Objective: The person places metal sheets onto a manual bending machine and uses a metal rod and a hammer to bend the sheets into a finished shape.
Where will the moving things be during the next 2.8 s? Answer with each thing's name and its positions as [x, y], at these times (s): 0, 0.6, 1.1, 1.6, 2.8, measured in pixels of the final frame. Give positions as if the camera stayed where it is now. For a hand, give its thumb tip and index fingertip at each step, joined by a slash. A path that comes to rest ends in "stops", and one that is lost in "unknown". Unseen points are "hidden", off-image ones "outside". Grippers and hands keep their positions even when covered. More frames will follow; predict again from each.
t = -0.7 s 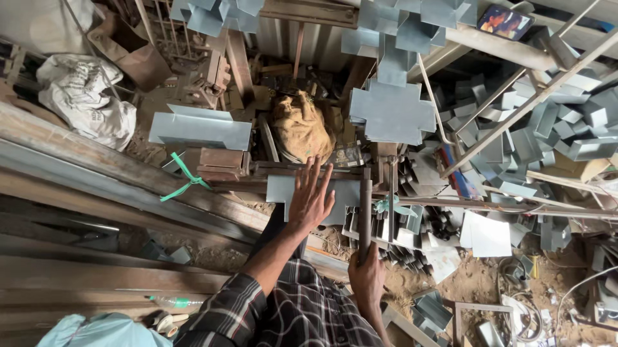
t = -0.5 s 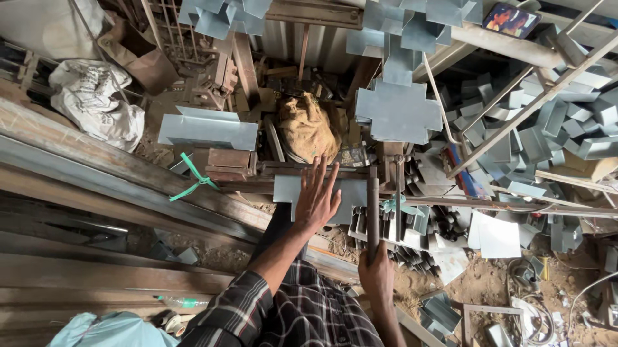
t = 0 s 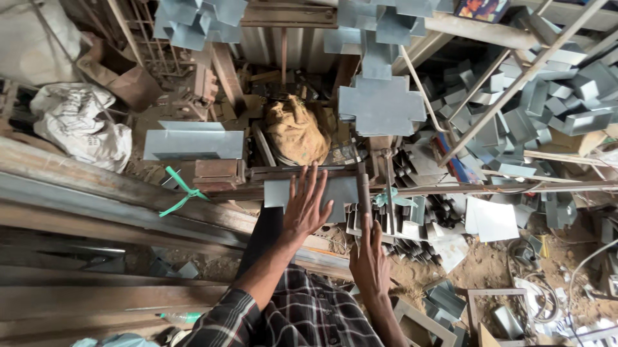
right hand: [356, 245]/[375, 214] [353, 242]/[364, 214] stops

